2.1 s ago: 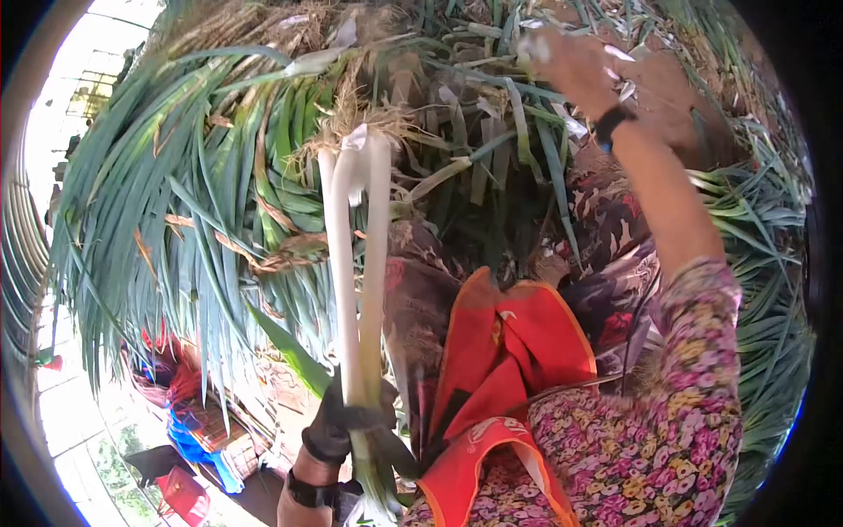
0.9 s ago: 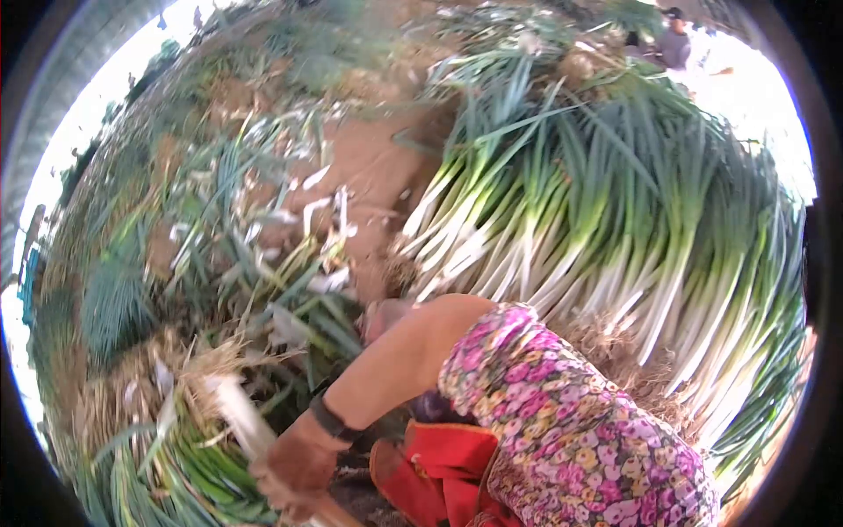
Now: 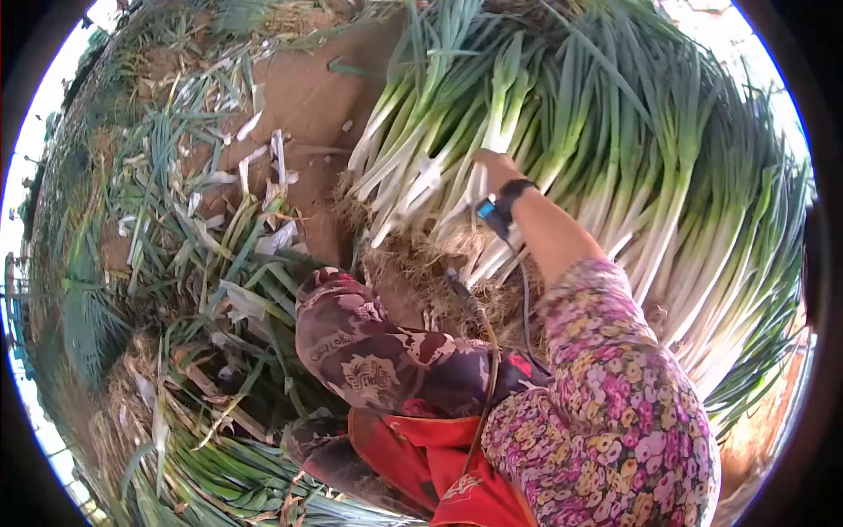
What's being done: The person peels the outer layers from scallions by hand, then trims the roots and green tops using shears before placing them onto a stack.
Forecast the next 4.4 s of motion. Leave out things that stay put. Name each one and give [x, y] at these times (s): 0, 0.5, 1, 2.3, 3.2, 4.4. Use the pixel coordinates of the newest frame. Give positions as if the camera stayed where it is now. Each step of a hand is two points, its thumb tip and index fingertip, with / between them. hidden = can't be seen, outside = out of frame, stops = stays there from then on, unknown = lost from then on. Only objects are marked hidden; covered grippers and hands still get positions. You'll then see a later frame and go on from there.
bunch of peeled scallions: [498, 134] [418, 141] [418, 141] hidden hidden hidden
metal nozzle tool with hose: [457, 285] [457, 285] [443, 294] [344, 260] [235, 443] [249, 470]
single long scallion: hidden hidden hidden [251, 456] [228, 440] [273, 466]
left hand: [321, 463]/[325, 459] outside [261, 478]/[254, 469] [193, 442]/[181, 445] [234, 443]/[221, 459] [279, 483]/[260, 483]
right hand: [472, 149]/[483, 150] [450, 234]/[445, 231] [446, 324]/[443, 326] [375, 314]/[355, 292] [246, 466]/[262, 448] [261, 490]/[270, 469]

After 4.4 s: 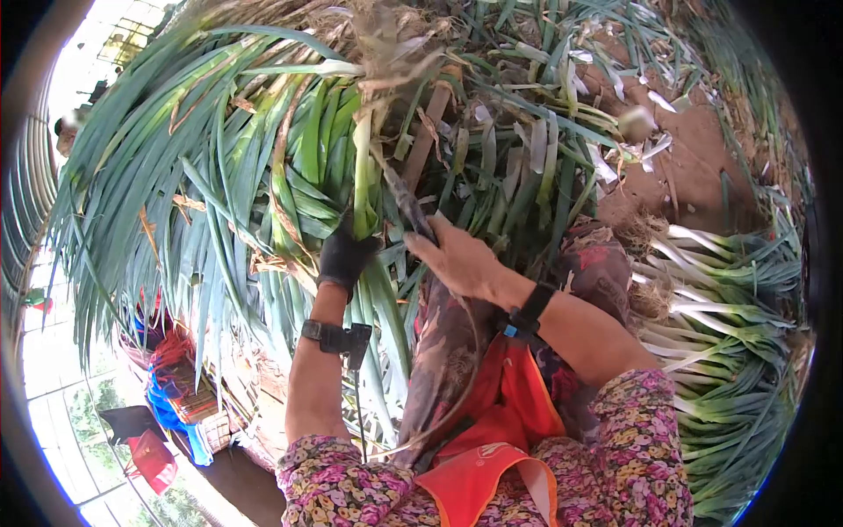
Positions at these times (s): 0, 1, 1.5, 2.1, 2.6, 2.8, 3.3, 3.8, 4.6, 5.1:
metal nozzle tool with hose: [407, 206] [395, 207] [493, 159] [461, 183] [453, 194] [421, 230] [411, 252] [405, 254] [406, 279] [371, 189]
single long scallion: [362, 211] [351, 282] [507, 340] [506, 329] stops
single long scallion: hidden hidden hidden [257, 115] [309, 162] [332, 181] [350, 189] [347, 187] [326, 231] [333, 253]
left hand: [377, 239]/[356, 210] [358, 321]/[357, 284] [459, 300]/[472, 289] [276, 111]/[255, 106] [315, 178]/[287, 156] [343, 200]/[313, 179] [357, 209]/[337, 181] [356, 210]/[334, 189] [333, 264]/[327, 235] [337, 301]/[330, 261]
right hand: [412, 238]/[425, 235] [393, 236]/[400, 247] [510, 189]/[494, 204] [473, 225]/[463, 236] [456, 241]/[444, 238] [440, 266]/[439, 256] [421, 293]/[430, 276] [413, 296]/[419, 284] [412, 315]/[418, 292] [375, 230]/[389, 232]

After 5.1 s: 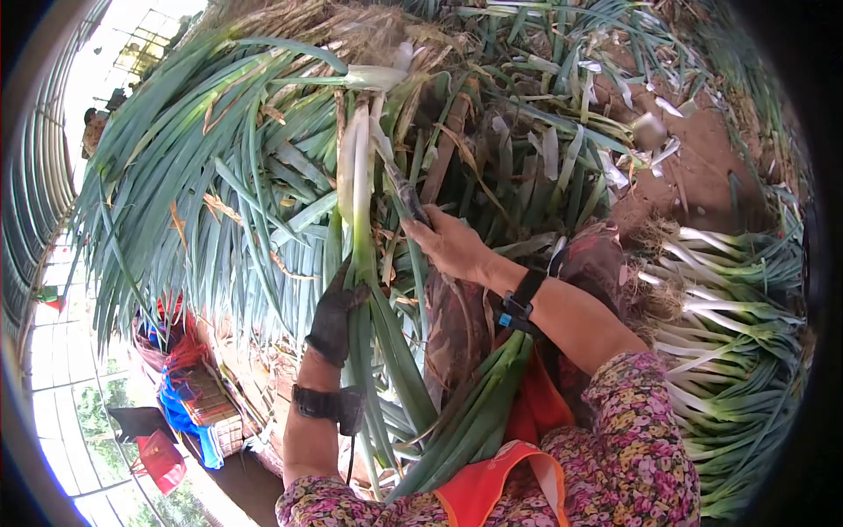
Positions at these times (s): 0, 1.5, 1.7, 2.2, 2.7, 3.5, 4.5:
metal nozzle tool with hose: [402, 187] [575, 163] [488, 183] [439, 251] [437, 227] [397, 268] [422, 255]
single long scallion: [364, 248] [461, 246] [542, 298] [541, 277] stops
single long scallion: [345, 208] [345, 208] [345, 208] [381, 224] [380, 221] [329, 211] [367, 237]
left hand: [367, 291]/[360, 256] [474, 276]/[483, 256] [531, 316]/[534, 303] [391, 245]/[381, 237] [384, 234]/[367, 229] [343, 230]/[330, 215] [383, 260]/[379, 250]
right hand: [406, 223]/[417, 229] [586, 159]/[562, 178] [506, 199]/[502, 219] [455, 266]/[463, 267] [449, 258]/[452, 262] [421, 309]/[427, 289] [437, 293]/[445, 287]

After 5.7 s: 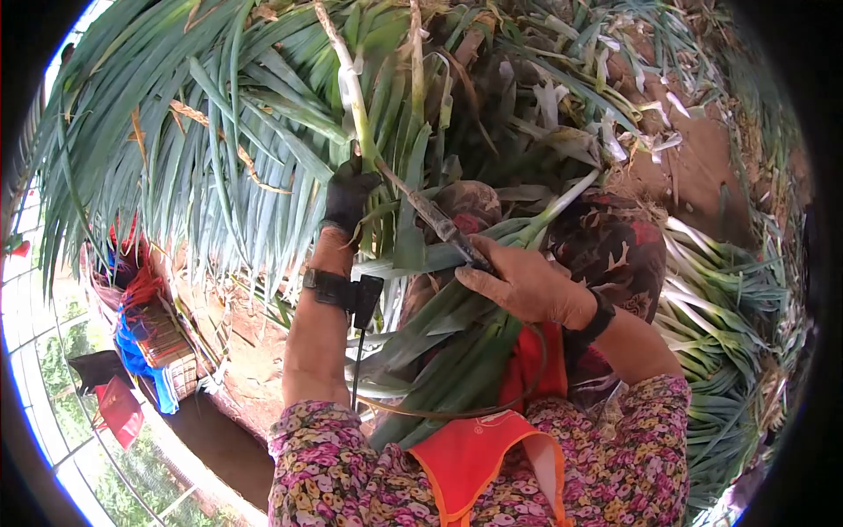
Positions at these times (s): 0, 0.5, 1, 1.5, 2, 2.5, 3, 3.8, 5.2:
metal nozzle tool with hose: [445, 229] [440, 210] [423, 204] [435, 221] [430, 251] [418, 223] [380, 136] [367, 114] [507, 156]
single long scallion: [366, 148] [363, 145] [338, 156] [357, 152] [357, 152] [354, 165] [357, 184] [356, 218] [525, 208]
left hand: [375, 176]/[375, 164] [376, 170]/[350, 149] [348, 180]/[324, 155] [355, 177]/[351, 159] [352, 174]/[350, 158] [335, 178]/[345, 158] [349, 208]/[355, 184] [343, 243]/[349, 214] [457, 182]/[455, 168]
right hand: [467, 274]/[472, 245] [456, 258]/[454, 247] [457, 227]/[449, 254] [451, 262]/[465, 248] [444, 300]/[455, 259] [429, 273]/[436, 245] [385, 174]/[405, 172] [365, 142]/[392, 158] [514, 194]/[506, 206]

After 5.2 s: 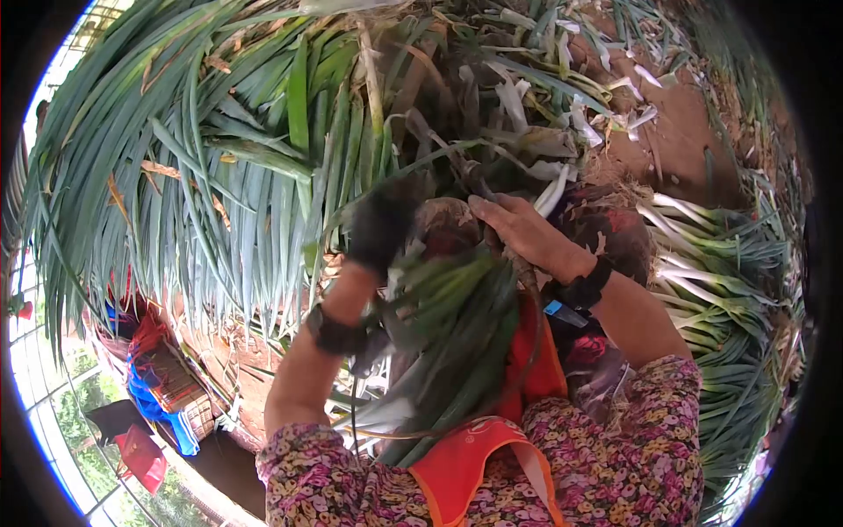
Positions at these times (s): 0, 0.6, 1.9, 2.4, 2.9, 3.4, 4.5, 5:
metal nozzle tool with hose: [464, 171] [454, 176] [415, 214] [404, 224] [349, 194] [322, 171] [331, 177] [275, 107]
single long scallion: [379, 138] [368, 169] [315, 158] [328, 168] [307, 170] [314, 181] [316, 192] [319, 195]
left hand: [420, 205]/[417, 190] [384, 179]/[365, 176] [293, 212]/[274, 212] [351, 212]/[335, 186] [326, 230]/[305, 190] [325, 222]/[312, 187] [324, 226]/[327, 196] [318, 226]/[319, 199]
right hand: [475, 211]/[472, 222] [459, 201]/[458, 222] [439, 263]/[435, 257] [426, 269]/[432, 252] [368, 231]/[383, 229] [333, 203]/[356, 203] [346, 219]/[355, 207] [275, 128]/[300, 145]

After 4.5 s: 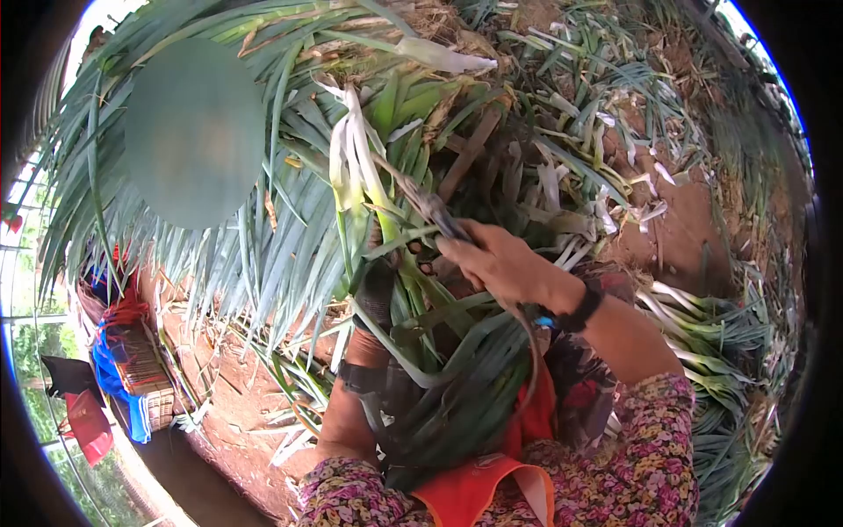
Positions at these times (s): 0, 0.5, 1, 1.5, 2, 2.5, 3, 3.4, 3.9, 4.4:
metal nozzle tool with hose: [435, 212] [382, 130] [664, 316] hidden hidden hidden hidden hidden hidden hidden
single long scallion: hidden hidden hidden hidden hidden [563, 327] [532, 305] [589, 331] [589, 346] [472, 383]
single long scallion: [542, 286] [542, 286] [542, 286] [542, 286] [535, 288] [544, 262] [550, 281] [574, 297] [564, 329] [465, 366]
single long scallion: [527, 281] [527, 281] [527, 281] [527, 281] [525, 285] [540, 266] [553, 276] [582, 298] hidden hidden
single long scallion: [386, 221] [389, 225] [375, 183] [446, 209] [461, 185] [514, 236] [518, 257] [519, 277] [521, 279] [436, 352]
left hand: [399, 255]/[402, 228] [394, 254]/[394, 229] [404, 237]/[415, 216] [455, 250]/[462, 199] [487, 230]/[492, 200] [540, 254]/[539, 259] [547, 285]/[544, 281] [546, 315]/[548, 309] [578, 329]/[586, 310] [446, 400]/[469, 391]
right hand: [446, 253]/[442, 245] [380, 149]/[391, 174] [663, 337]/[655, 331] [586, 269]/[582, 265] [535, 269]/[545, 282] [555, 260]/[547, 252] [550, 266]/[538, 269] [617, 252]/[593, 250] [642, 252]/[657, 227] [660, 154]/[666, 155]

